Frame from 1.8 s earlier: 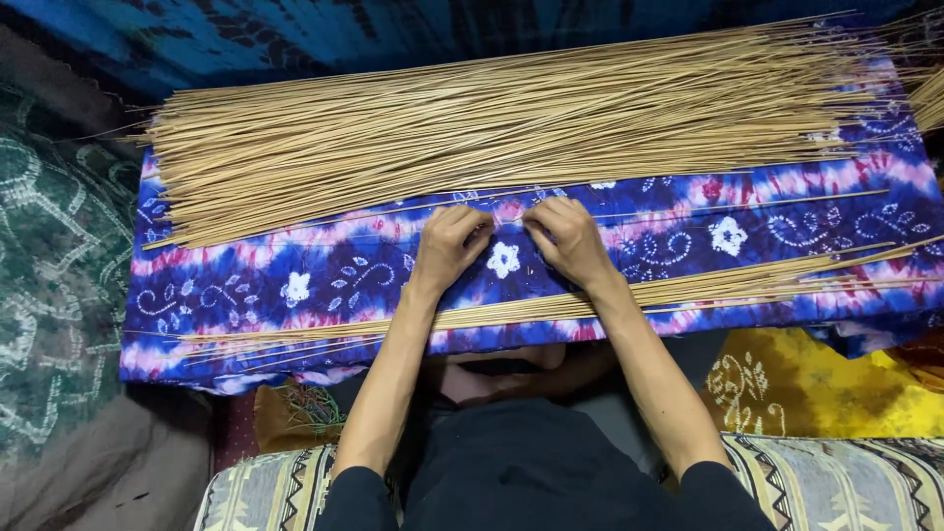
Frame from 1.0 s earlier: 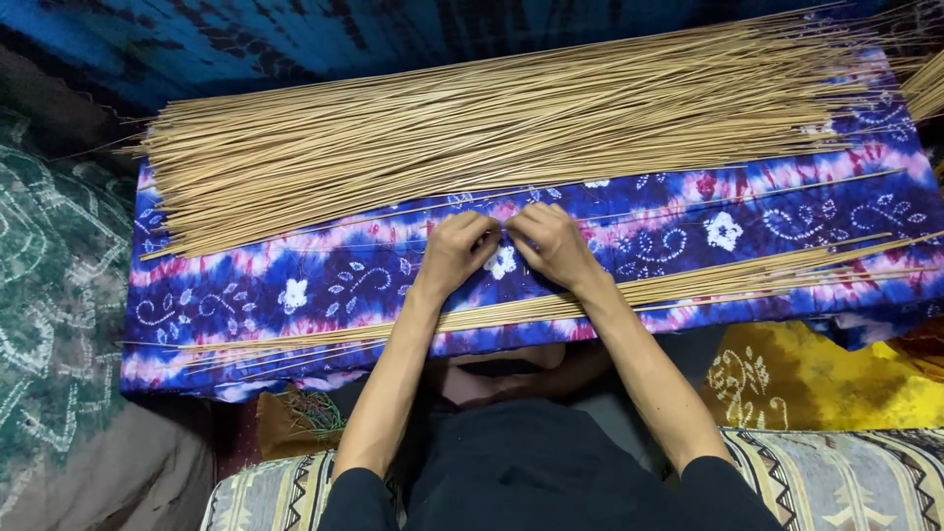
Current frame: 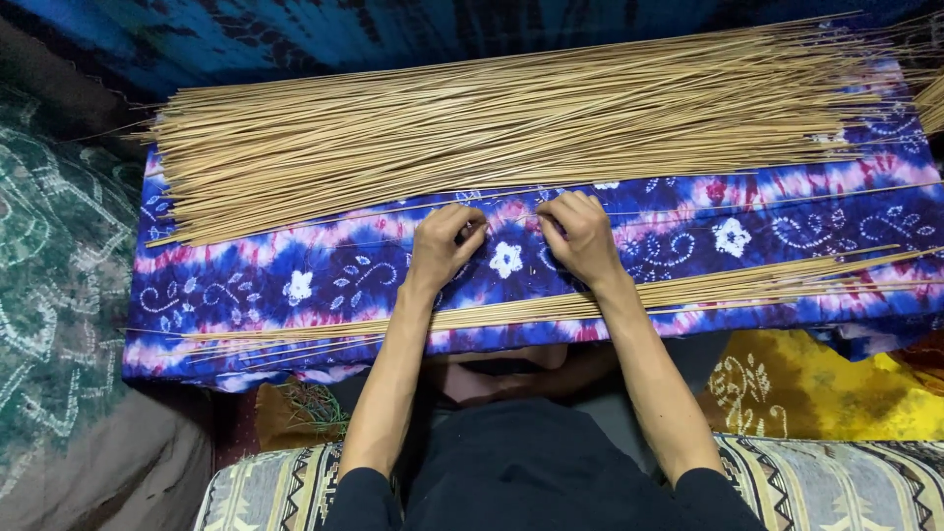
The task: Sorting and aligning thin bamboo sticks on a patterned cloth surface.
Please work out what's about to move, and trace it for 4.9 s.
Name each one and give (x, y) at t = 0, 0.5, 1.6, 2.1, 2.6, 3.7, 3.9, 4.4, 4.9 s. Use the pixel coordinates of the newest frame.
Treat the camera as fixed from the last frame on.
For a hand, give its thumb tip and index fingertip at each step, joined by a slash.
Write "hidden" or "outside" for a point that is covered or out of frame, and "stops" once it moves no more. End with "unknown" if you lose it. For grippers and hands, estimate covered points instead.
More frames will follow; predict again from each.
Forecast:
single thin bamboo stick: (627, 214) (629, 213) (632, 217) (620, 221) (614, 225) (610, 225) (611, 222) (602, 219) (602, 217)
left hand: (485, 227)/(484, 223) (490, 234)/(493, 228) (495, 234)/(496, 227) (491, 234)/(493, 228) (469, 221)/(466, 215) (492, 227)/(494, 224) (484, 228)/(484, 224) (498, 239)/(503, 231) (493, 235)/(497, 228)
right hand: (540, 218)/(538, 216) (528, 228)/(525, 225) (529, 227)/(525, 225) (520, 230)/(519, 228) (520, 225)/(518, 225) (519, 228)/(517, 228) (522, 225)/(522, 224) (516, 232)/(515, 232) (519, 230)/(515, 228)

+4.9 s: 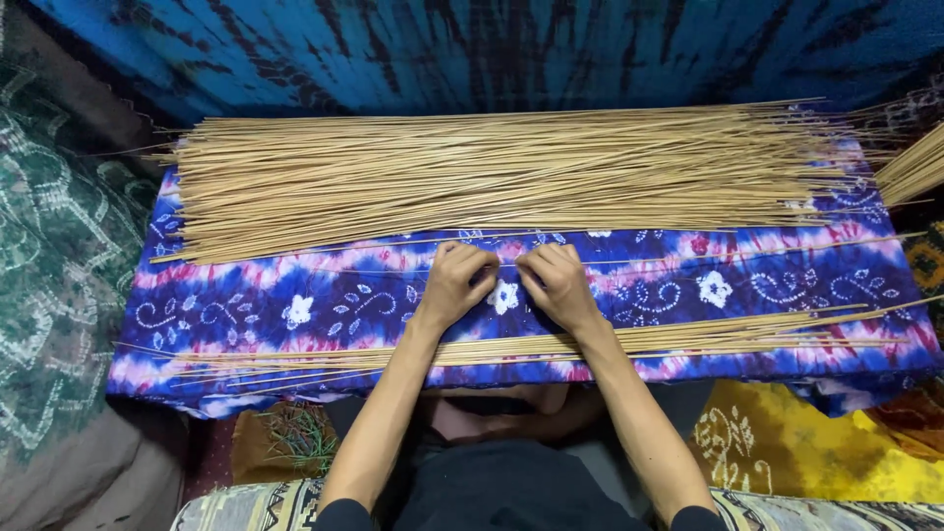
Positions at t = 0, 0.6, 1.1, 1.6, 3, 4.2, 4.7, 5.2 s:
single thin bamboo stick: (599, 263) (572, 265) (553, 269) (530, 263) (474, 275) (461, 265) stops

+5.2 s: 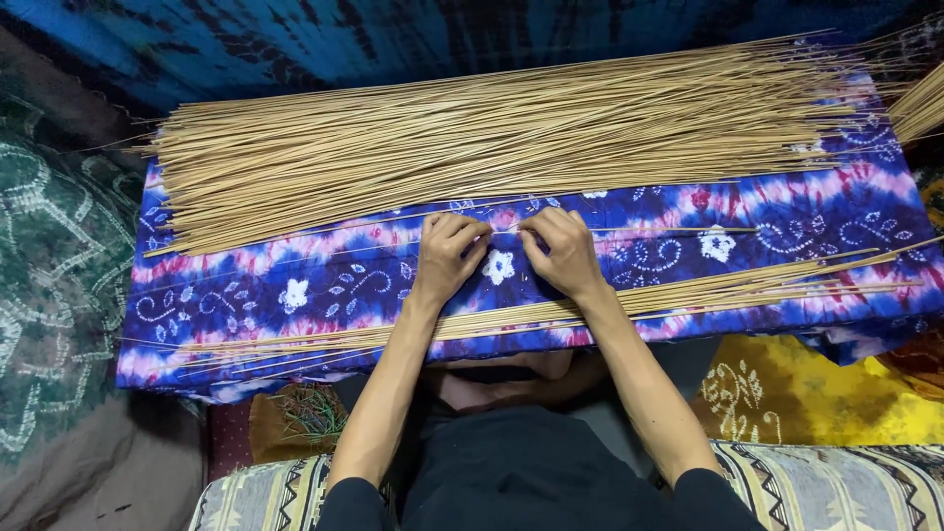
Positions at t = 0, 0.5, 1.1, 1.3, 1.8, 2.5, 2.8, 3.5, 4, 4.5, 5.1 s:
single thin bamboo stick: (451, 237) (454, 239) (448, 240) (445, 241) (419, 237) (384, 236) (367, 241) (340, 242) (319, 248) (302, 252) (295, 252)
right hand: (520, 232)/(521, 231) (518, 233)/(518, 233) (513, 237)/(513, 237) (513, 237)/(513, 237) (530, 222)/(536, 223) (527, 222)/(539, 225) (518, 229)/(526, 232) (523, 228)/(525, 227) (518, 233)/(520, 233) (524, 228)/(527, 224) (556, 208)/(554, 193)

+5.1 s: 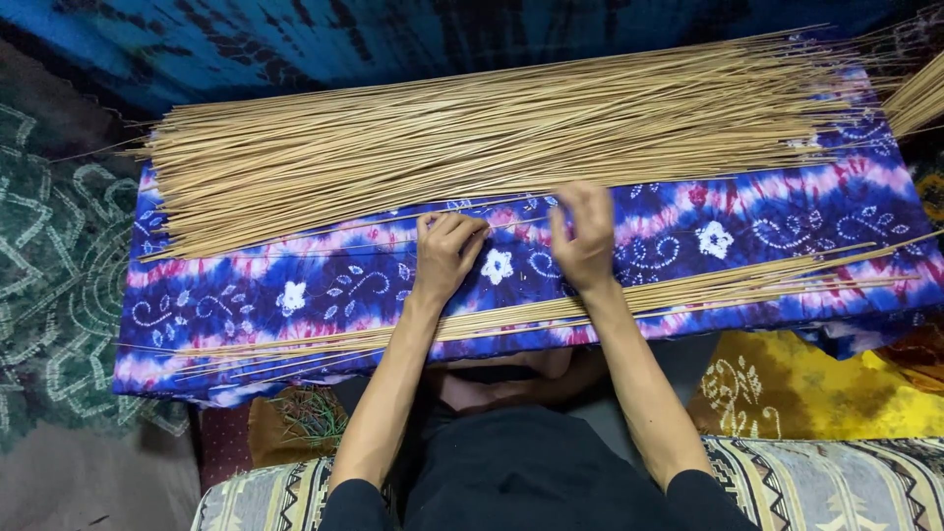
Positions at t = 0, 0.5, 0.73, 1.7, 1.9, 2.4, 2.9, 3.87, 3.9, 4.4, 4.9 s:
single thin bamboo stick: (292, 254) (330, 243) (349, 242) (386, 241) (383, 243) (387, 243) (424, 235) (461, 229) (462, 229) (455, 228) (381, 240)
right hand: (555, 207)/(553, 192) (537, 223)/(531, 221) (526, 227)/(526, 224) (537, 220)/(536, 218) (520, 233)/(517, 229) (520, 235)/(514, 230) (536, 222)/(535, 220) (535, 222)/(534, 219) stops

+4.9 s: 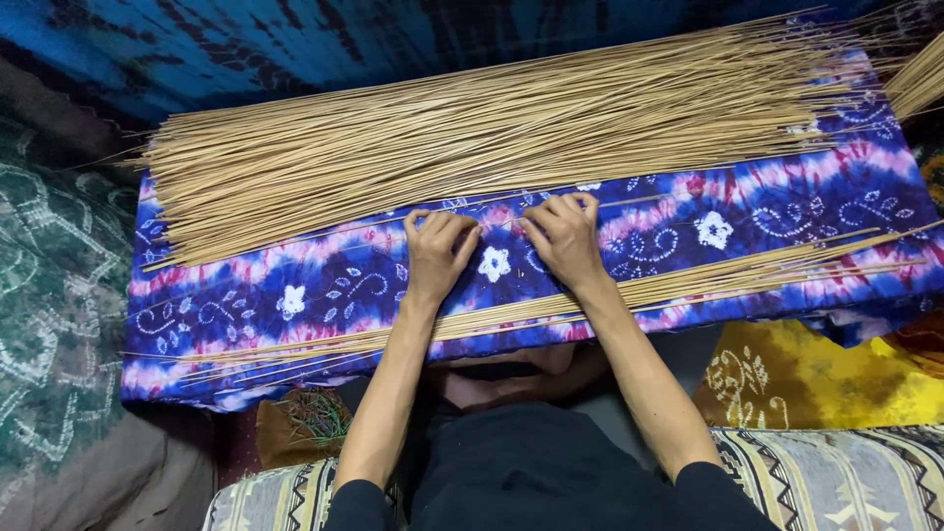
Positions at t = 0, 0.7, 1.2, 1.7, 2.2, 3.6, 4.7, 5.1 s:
single thin bamboo stick: (376, 242) (413, 225) (372, 240) (336, 259) (367, 254) (402, 242) (504, 221) (543, 217)
right hand: (523, 222)/(526, 220) (537, 214)/(538, 212) (528, 222)/(530, 218) (514, 228)/(519, 226) (574, 188)/(574, 177) (515, 231)/(517, 227) (529, 220)/(537, 220) (524, 223)/(530, 224)

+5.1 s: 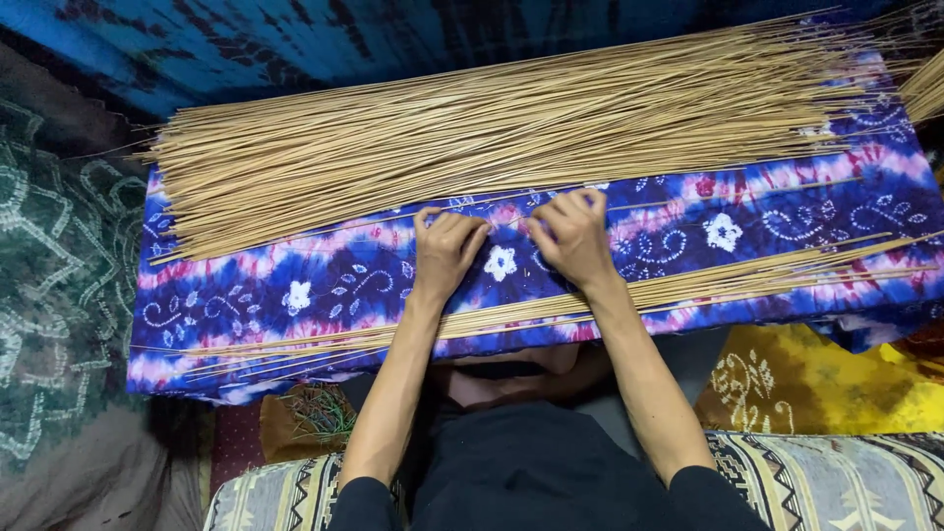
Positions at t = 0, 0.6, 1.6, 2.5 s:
single thin bamboo stick: (549, 215) (582, 203) (614, 210) (613, 220)
left hand: (488, 226)/(485, 227) (486, 225)/(484, 227) (344, 248)/(343, 251) (472, 252)/(476, 243)
right hand: (529, 221)/(535, 222) (534, 217)/(533, 216) (532, 218)/(532, 219) (526, 240)/(518, 233)

